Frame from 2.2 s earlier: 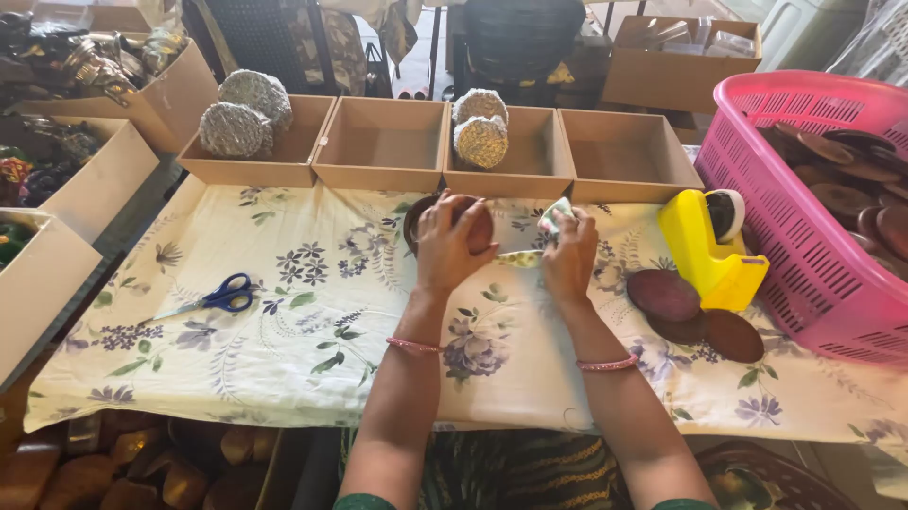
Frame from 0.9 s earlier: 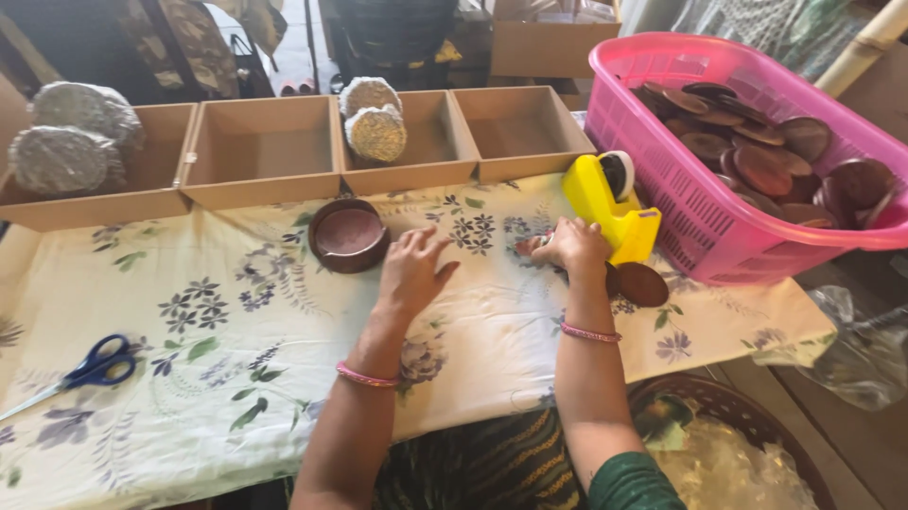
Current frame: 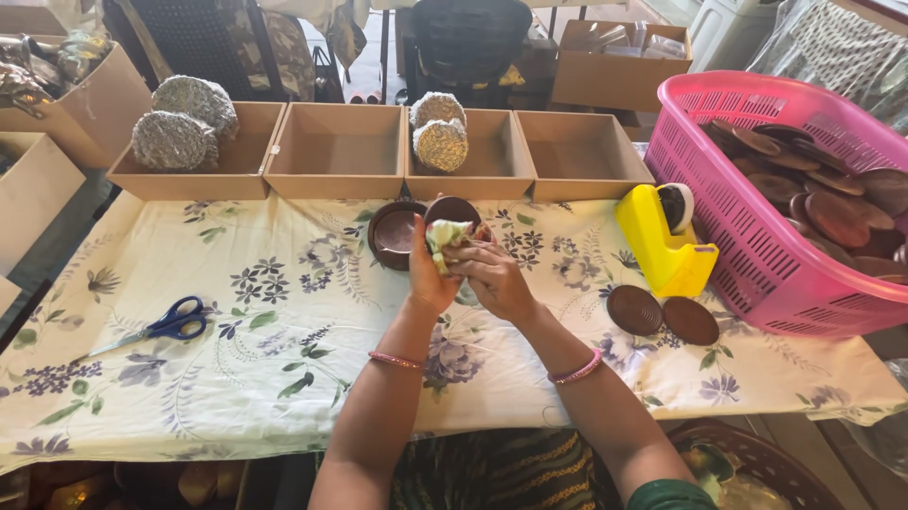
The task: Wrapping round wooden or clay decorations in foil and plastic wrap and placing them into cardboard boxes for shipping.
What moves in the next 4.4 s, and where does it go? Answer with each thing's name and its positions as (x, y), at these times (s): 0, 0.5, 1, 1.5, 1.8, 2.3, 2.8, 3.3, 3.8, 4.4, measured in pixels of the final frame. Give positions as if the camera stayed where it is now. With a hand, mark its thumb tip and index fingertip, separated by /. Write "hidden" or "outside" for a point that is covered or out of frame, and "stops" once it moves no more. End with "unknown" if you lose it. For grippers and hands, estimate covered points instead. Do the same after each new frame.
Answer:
dark brown wooden coaster: (451, 227) (462, 239) (480, 256) (487, 252) (451, 238) (460, 236) (455, 236) (461, 245) (446, 232) (453, 237)
colorful floral wiping cloth: (447, 241) (484, 211) (491, 220) (517, 209) (477, 224) (455, 250) (451, 243) (505, 250) (454, 243) (475, 244)
left hand: (415, 223)/(458, 221) (444, 224)/(462, 202) (461, 232)/(492, 225) (497, 262)/(489, 206) (417, 218)/(449, 191) (421, 217)/(459, 200) (405, 218)/(450, 197) (438, 221)/(463, 204) (413, 217)/(441, 195) (419, 217)/(452, 195)
right hand: (469, 267)/(454, 266) (484, 243)/(478, 230) (488, 249)/(484, 223) (512, 235)/(507, 217) (464, 269)/(459, 254) (449, 285)/(443, 274) (442, 286)/(441, 273) (503, 244)/(504, 228) (450, 271)/(451, 247) (473, 270)/(465, 258)

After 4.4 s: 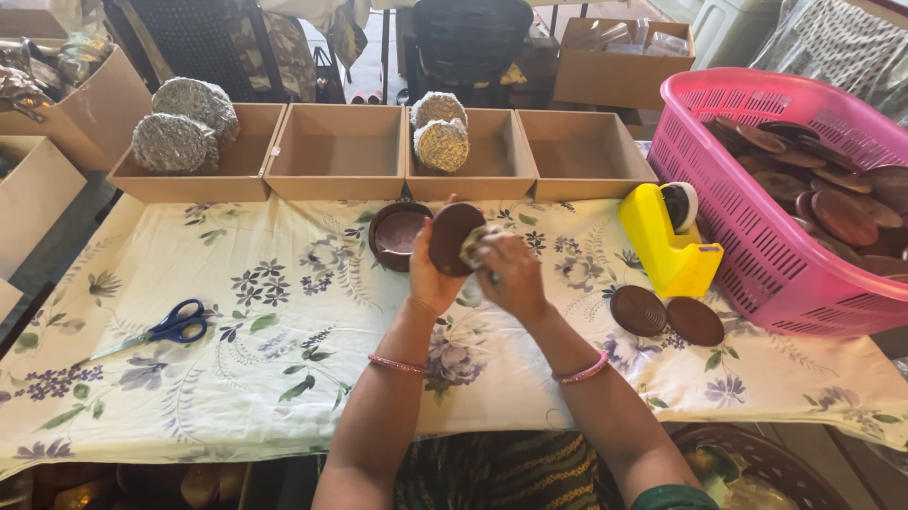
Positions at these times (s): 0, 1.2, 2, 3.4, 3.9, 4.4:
dark brown wooden coaster: (457, 238) (455, 237) (408, 226) (491, 255) stops
colorful floral wiping cloth: (480, 245) (452, 251) (511, 222) (619, 246) stops
left hand: (423, 218)/(456, 196) (409, 217)/(450, 193) (440, 242)/(416, 217) unknown
right hand: (477, 271)/(469, 259) (463, 283)/(446, 273) (506, 239)/(504, 226) (797, 503)/(808, 478) outside/(751, 509) outside

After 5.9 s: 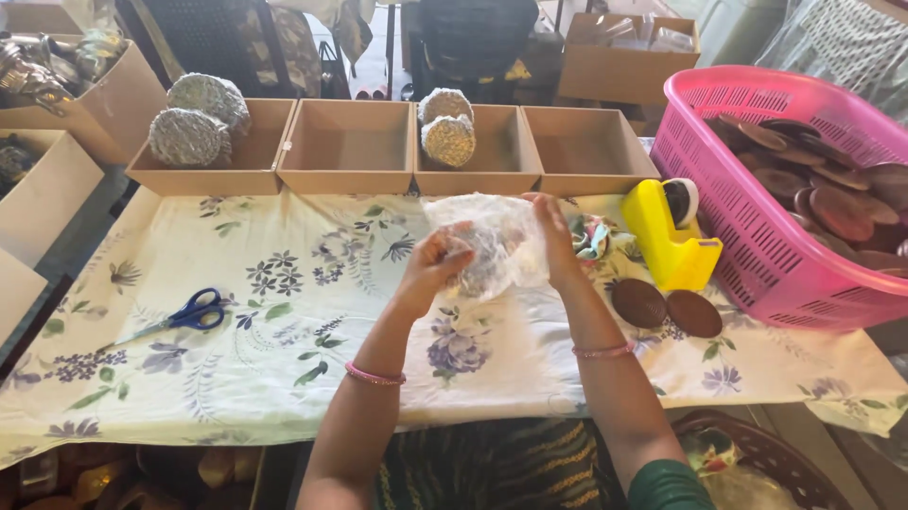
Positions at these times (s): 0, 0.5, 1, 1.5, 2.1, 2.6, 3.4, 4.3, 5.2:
clear plastic wrap sheet: (487, 244) (479, 278) (473, 264) (471, 259) (463, 287) (469, 282) (459, 294) (425, 246) (481, 256)
left hand: (472, 260)/(474, 231) (474, 265)/(461, 255) (438, 235)/(443, 239) (449, 240)/(443, 250) (465, 284)/(460, 281) (467, 274)/(467, 269) (452, 256)/(453, 273) (464, 276)/(451, 251) (434, 254)/(426, 251)
right hand: (539, 202)/(526, 198) (482, 253)/(482, 244) (493, 232)/(492, 231) (462, 268)/(462, 248) (472, 281)/(489, 278) (479, 245)/(487, 255) (465, 266)/(470, 259) (457, 270)/(463, 249) (545, 210)/(543, 215)

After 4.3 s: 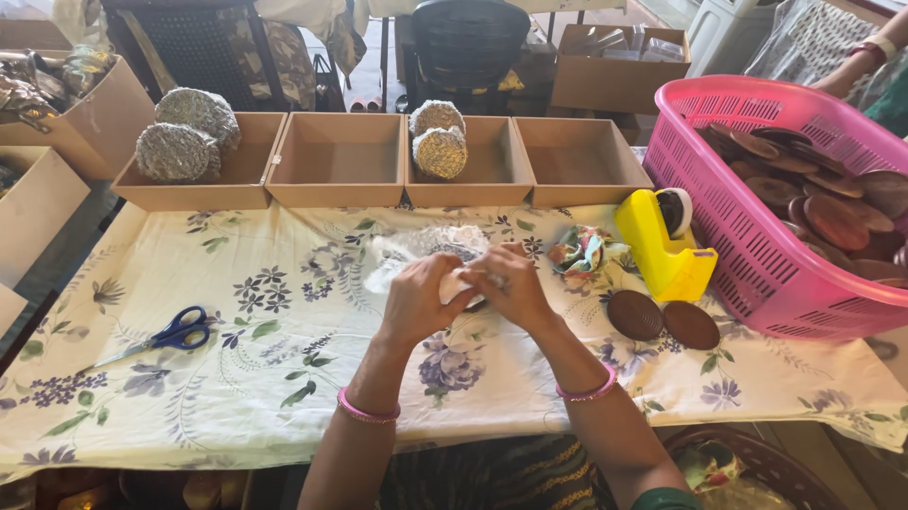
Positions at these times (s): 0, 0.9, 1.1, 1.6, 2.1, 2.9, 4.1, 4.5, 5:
clear plastic wrap sheet: (430, 259) (486, 268) (493, 275) (474, 273) (478, 276) (473, 265) (472, 264) (469, 267) (480, 261)
left hand: (469, 289)/(455, 264) (439, 267)/(430, 264) (432, 259)/(444, 242) (439, 265)/(458, 261) (469, 261)/(461, 256) (441, 245)/(431, 245) (447, 257)/(451, 243) (437, 258)/(439, 245) (476, 275)/(466, 284)
right hand: (462, 283)/(468, 261) (548, 222)/(547, 227) (563, 218)/(540, 204) (503, 246)/(502, 221) (483, 255)/(494, 254) (513, 246)/(519, 236) (471, 274)/(475, 263) (460, 283)/(469, 283) (487, 266)/(484, 257)

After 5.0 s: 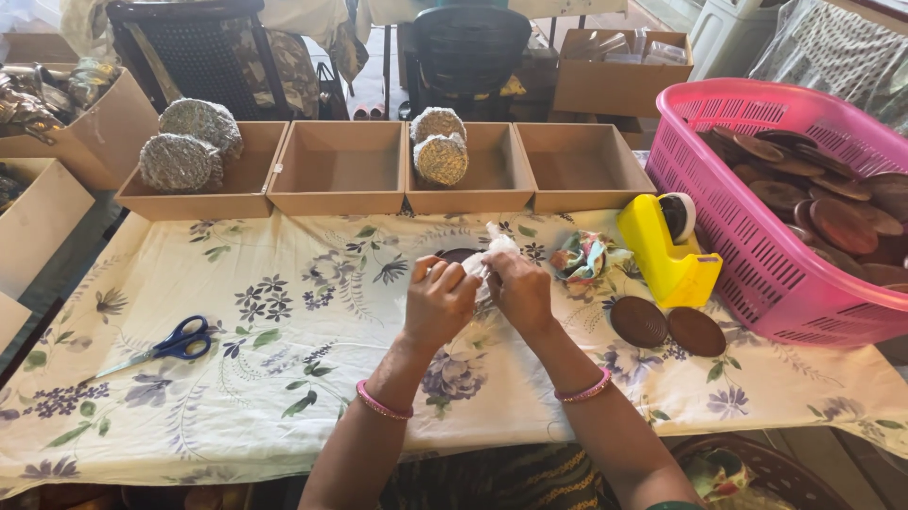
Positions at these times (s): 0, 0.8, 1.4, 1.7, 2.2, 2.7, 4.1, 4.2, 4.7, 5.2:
clear plastic wrap sheet: (482, 264) (474, 261) (433, 233) (434, 243) (458, 247) (461, 218) (441, 214) (450, 209) (453, 253) (452, 265)
left hand: (479, 278)/(469, 287) (482, 284)/(431, 215) (447, 254)/(436, 250) (453, 263)/(452, 256) (448, 260)/(444, 237) (382, 236)/(377, 239) (408, 252)/(374, 214) (406, 250)/(374, 213) (405, 244)/(409, 252) (445, 286)/(428, 236)
right hand: (490, 268)/(486, 260) (504, 254)/(503, 248) (482, 255)/(502, 225) (481, 270)/(477, 259) (518, 251)/(510, 233) (505, 263)/(503, 247) (500, 265)/(481, 248) (501, 264)/(480, 249) (514, 301)/(500, 279) (476, 309)/(464, 233)

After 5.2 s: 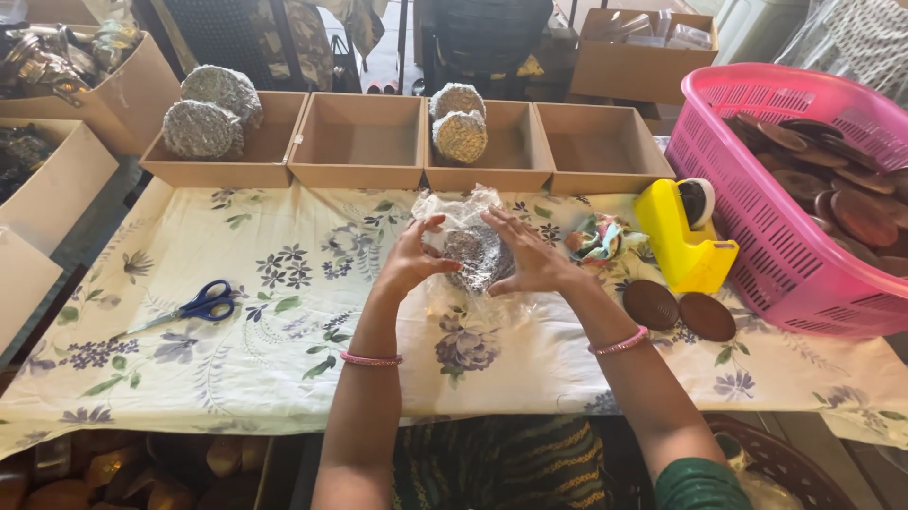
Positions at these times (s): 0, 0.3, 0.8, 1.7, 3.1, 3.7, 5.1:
round dark wooden coaster holder: (475, 262) (475, 262) (475, 262) (487, 251) (493, 242) (485, 246) (481, 254)
clear plastic wrap sheet: (468, 246) (473, 248) (475, 243) (484, 252) (491, 238) (474, 223) (475, 250)
left hand: (460, 268)/(444, 216) (465, 268)/(439, 213) (467, 299)/(428, 220) (484, 294)/(449, 203) (441, 253)/(458, 207) (469, 248)/(466, 241) (433, 238)/(424, 219)
right hand: (492, 292)/(483, 214) (506, 273)/(506, 211) (529, 264)/(502, 213) (517, 287)/(505, 211) (504, 261)/(535, 205) (503, 252)/(514, 229) (469, 214)/(483, 190)

